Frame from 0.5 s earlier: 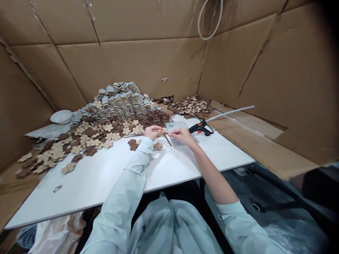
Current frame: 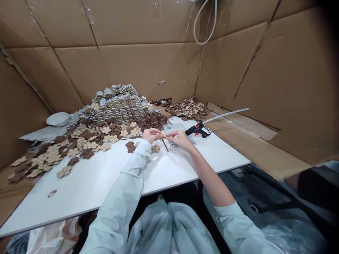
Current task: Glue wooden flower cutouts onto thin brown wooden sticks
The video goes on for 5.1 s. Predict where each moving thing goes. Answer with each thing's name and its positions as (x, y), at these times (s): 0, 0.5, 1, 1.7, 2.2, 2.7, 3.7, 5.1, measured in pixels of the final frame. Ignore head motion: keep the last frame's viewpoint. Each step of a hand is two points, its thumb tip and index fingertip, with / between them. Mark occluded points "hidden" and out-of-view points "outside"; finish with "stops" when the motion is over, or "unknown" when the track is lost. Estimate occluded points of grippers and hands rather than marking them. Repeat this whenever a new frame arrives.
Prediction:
left hand: (165, 136)/(160, 133) (166, 135)/(162, 131) (167, 136)/(165, 131) (164, 130)/(164, 132) (157, 127)/(158, 127) (140, 136)/(137, 136) (146, 132)/(147, 131) (143, 132)/(144, 130)
right hand: (166, 138)/(166, 138) (166, 137)/(165, 139) (165, 137)/(164, 139) (168, 135)/(167, 138) (165, 138)/(165, 140) (168, 110)/(170, 110) (151, 127)/(152, 128) (148, 132)/(146, 137)

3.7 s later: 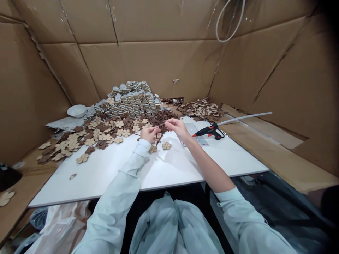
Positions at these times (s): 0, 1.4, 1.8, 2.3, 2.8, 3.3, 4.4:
light wooden flower cutout: (167, 146) (167, 146) (167, 146) (167, 146) (167, 146) (165, 144) (167, 136)
thin brown stick: (160, 128) (158, 135) (161, 138) (173, 139) (176, 140) (176, 143) (174, 143)
left hand: (158, 129)/(160, 128) (156, 127)/(156, 126) (159, 129)/(160, 126) (164, 137)/(163, 138) (165, 143)/(166, 141) (163, 142)/(164, 142) (166, 133)/(167, 131)
right hand: (165, 123)/(165, 124) (161, 128)/(159, 133) (158, 134)/(157, 133) (170, 135)/(169, 137) (174, 138)/(173, 140) (174, 141)/(173, 143) (171, 140)/(171, 142)

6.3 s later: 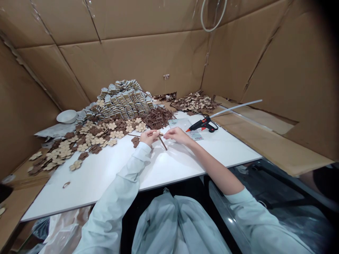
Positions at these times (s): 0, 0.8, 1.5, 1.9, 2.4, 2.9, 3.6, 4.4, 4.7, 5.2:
light wooden flower cutout: (160, 133) (161, 133) (161, 132) (159, 134) (160, 133) (160, 133) (160, 137) (125, 128) (143, 128) (150, 131)
thin brown stick: (163, 143) (165, 143) (165, 144) (166, 145) (165, 142) (166, 146) (167, 148) (130, 129) (148, 138) (152, 142)
left hand: (162, 132)/(159, 131) (163, 132)/(161, 131) (162, 130)/(161, 130) (164, 134)/(161, 131) (156, 127)/(159, 130) (164, 134)/(160, 131) (166, 136)/(162, 134) (125, 124)/(123, 125) (147, 127)/(144, 126) (153, 130)/(152, 128)
right hand: (165, 137)/(165, 139) (164, 135)/(164, 138) (164, 136)/(164, 139) (164, 136)/(163, 139) (164, 135)/(164, 137) (164, 135)/(163, 136) (172, 123)/(170, 124) (174, 122)/(173, 128) (171, 126)/(170, 127) (166, 129)/(166, 134)

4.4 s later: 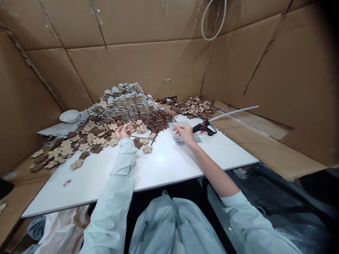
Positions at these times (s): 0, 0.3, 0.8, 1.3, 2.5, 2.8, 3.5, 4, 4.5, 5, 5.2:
light wooden flower cutout: (126, 129) (144, 129) (151, 132) (144, 130) (185, 95) hidden hidden hidden hidden hidden hidden
thin brown stick: (131, 130) (149, 139) (152, 144) (147, 139) hidden hidden hidden hidden hidden hidden hidden
left hand: (126, 125)/(124, 126) (148, 128)/(145, 127) (154, 132)/(153, 130) (146, 125)/(146, 125) (149, 126)/(150, 132) (145, 125)/(144, 134) (141, 130)/(140, 137) (144, 143)/(143, 140) (142, 140)/(142, 138) (139, 146)/(137, 142) (142, 144)/(142, 139)
right hand: (174, 124)/(173, 130) (171, 128)/(170, 129) (166, 131)/(166, 136) (170, 127)/(167, 129) (187, 94)/(188, 94) (174, 108)/(175, 108) (161, 157)/(162, 145) (156, 159)/(151, 149) (162, 143)/(166, 146) (149, 148)/(148, 149) (155, 144)/(155, 148)

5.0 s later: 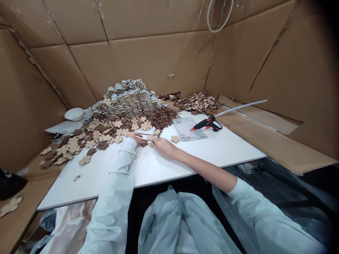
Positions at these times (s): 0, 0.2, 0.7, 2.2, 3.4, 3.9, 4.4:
dark brown flower cutout: (147, 143) (148, 143) (151, 144) (160, 139) (158, 136) hidden hidden
light wooden flower cutout: (151, 144) (159, 144) stops
left hand: (145, 142)/(142, 138) (147, 140)/(147, 135) (149, 141)/(152, 137) (161, 136)/(156, 135) (159, 135)/(154, 134) (152, 132)/(153, 132) (171, 127)/(170, 124)
right hand: (155, 144)/(153, 145) (160, 140)/(160, 144) (155, 147)/(150, 147) (161, 143)/(157, 142) (165, 140)/(161, 130) (164, 132)/(159, 131) (165, 118)/(166, 117)

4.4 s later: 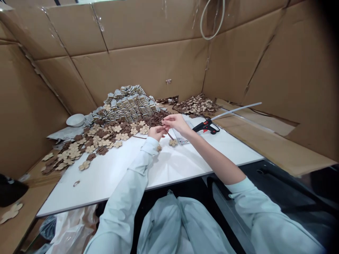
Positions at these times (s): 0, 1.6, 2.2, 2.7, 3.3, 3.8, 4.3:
black hot glue gun: (206, 126) (206, 126) (206, 126) (207, 124) (207, 122) (204, 124) (215, 107)
thin brown stick: (168, 133) (168, 134) (164, 143) (171, 155) (167, 158) hidden hidden
right hand: (162, 123)/(163, 122) (167, 136)/(169, 134) (205, 133)/(210, 126) (204, 131)/(207, 129) (205, 128)/(208, 128) (205, 130)/(207, 128) (207, 114)/(211, 115)

